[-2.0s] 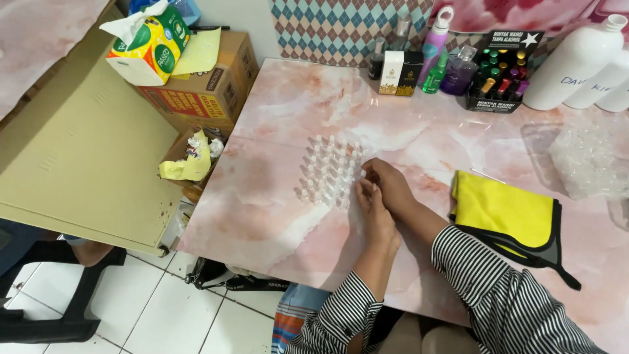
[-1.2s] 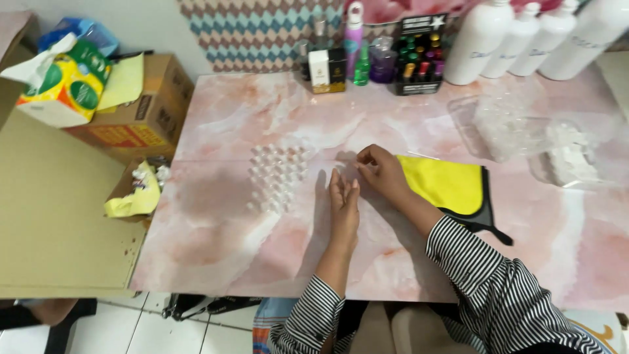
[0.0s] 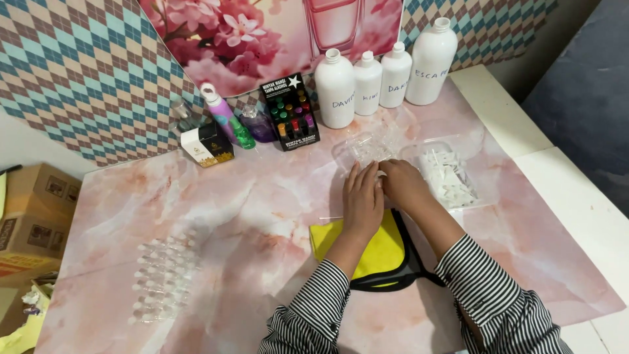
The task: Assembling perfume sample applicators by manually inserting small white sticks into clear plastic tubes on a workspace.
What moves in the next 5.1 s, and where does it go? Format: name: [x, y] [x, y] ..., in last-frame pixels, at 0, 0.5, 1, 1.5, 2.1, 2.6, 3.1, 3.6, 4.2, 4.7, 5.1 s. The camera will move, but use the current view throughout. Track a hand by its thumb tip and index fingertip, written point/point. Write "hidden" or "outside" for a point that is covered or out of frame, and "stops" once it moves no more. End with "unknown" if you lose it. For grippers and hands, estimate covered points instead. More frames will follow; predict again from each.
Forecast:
white cotton swab stick: [333, 217] [333, 217] [333, 217] [325, 204] [315, 187] [309, 191] [306, 196] stops
small clear sample tube: [381, 174] [385, 176] [360, 188] [285, 205] [284, 202] [284, 202] [282, 207] stops
left hand: [380, 184]/[378, 163] [380, 183]/[379, 164] [355, 185]/[359, 171] [282, 205]/[283, 198] [290, 201]/[287, 194] [293, 203]/[288, 197] stops
right hand: [382, 179]/[378, 170] [385, 177]/[382, 172] [363, 192]/[360, 187] [336, 222]/[328, 214] [317, 185]/[326, 178] [310, 189]/[323, 182] [310, 193]/[322, 190] [312, 193]/[323, 188] [314, 191]/[325, 188] [317, 186]/[327, 183] [314, 191]/[323, 186]

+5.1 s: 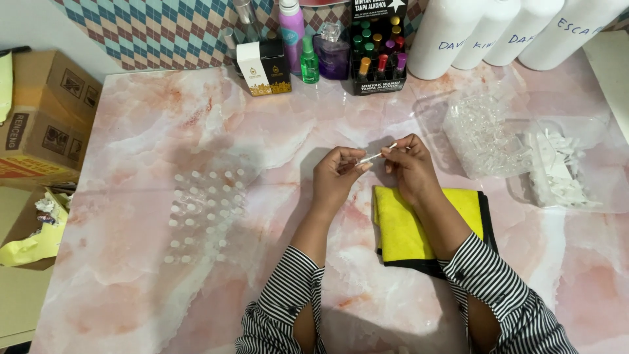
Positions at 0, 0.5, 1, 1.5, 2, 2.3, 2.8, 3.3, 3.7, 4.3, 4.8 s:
left hand: [372, 165]/[364, 153] [371, 164]/[364, 154] [367, 157]/[363, 150] [358, 152]/[360, 159] [361, 153]/[361, 151] [370, 164]/[361, 152] [375, 166]/[364, 153] [373, 164]/[364, 154] [370, 160]/[365, 152] [363, 151]/[365, 149] [371, 161]/[361, 148]

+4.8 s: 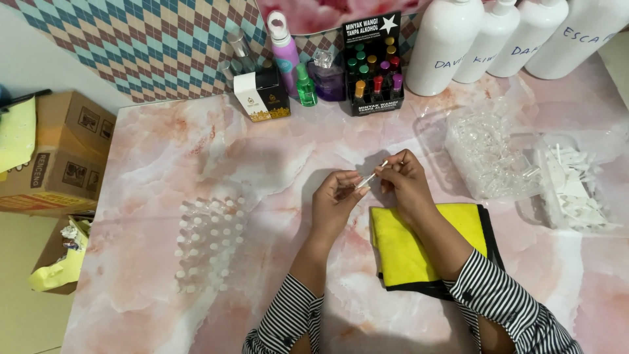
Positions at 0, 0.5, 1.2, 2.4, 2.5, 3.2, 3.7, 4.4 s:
white cotton swab stick: [374, 175] [376, 171] [385, 170] [372, 175] [373, 174] stops
left hand: [368, 189]/[358, 175] [367, 188]/[358, 177] [354, 179]/[359, 176] [366, 188]/[357, 176] stops
right hand: [378, 167]/[388, 163] [382, 165]/[393, 161] [390, 162]/[397, 157] [376, 168]/[387, 164] [377, 167]/[388, 163] [380, 161]/[393, 160] stops

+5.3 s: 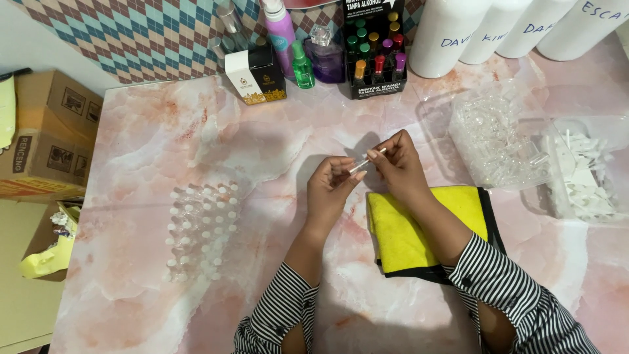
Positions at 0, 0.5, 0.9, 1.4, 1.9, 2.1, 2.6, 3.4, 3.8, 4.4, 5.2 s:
left hand: [365, 174]/[352, 162] [369, 175]/[358, 163] [369, 175]/[359, 166] [370, 175]/[359, 165] [369, 175]/[358, 165] [369, 176]/[358, 165] [369, 176]/[359, 165] [353, 165]/[356, 173] [348, 162]/[355, 172] [363, 172]/[354, 164] [366, 176]/[355, 165]
right hand: [371, 151]/[383, 150] [381, 143]/[391, 144] stops

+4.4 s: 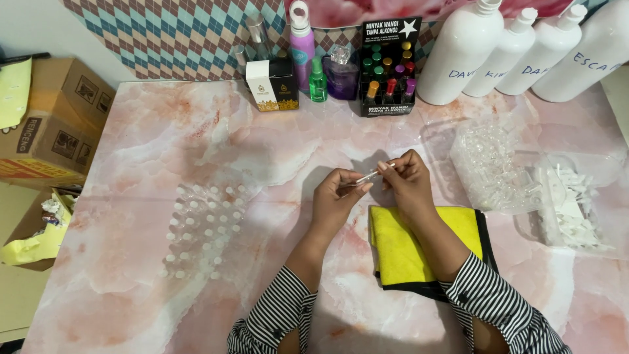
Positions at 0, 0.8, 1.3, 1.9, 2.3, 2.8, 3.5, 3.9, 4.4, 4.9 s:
left hand: [371, 185]/[363, 177] [374, 188]/[363, 177] [374, 188]/[363, 177] [375, 188]/[365, 178] [375, 188]/[364, 178] [373, 187]/[362, 177] [364, 179]/[364, 177] stops

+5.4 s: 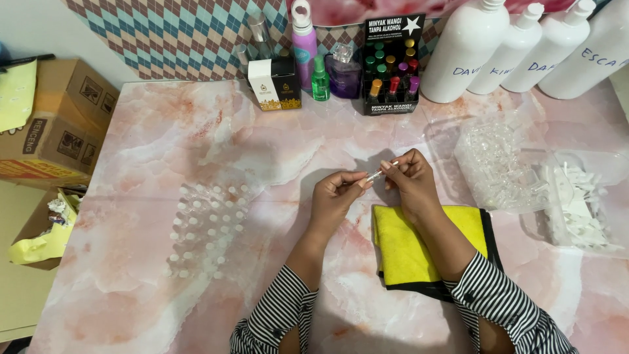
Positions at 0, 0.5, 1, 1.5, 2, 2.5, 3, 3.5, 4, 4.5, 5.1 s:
small clear sample tube: [359, 182] [356, 183] [357, 181] [355, 183] [356, 182] [354, 182] [356, 180] [353, 183] [353, 182] [362, 177] [360, 169]
left hand: [366, 183]/[366, 172] [367, 187]/[364, 175] [369, 184]/[365, 173] [364, 181]/[366, 173] [367, 184]/[367, 174] [368, 186]/[367, 171] [368, 185]/[366, 169] [369, 186]/[367, 170] [367, 184]/[365, 172] [366, 176]/[365, 166] [353, 172]/[357, 162]

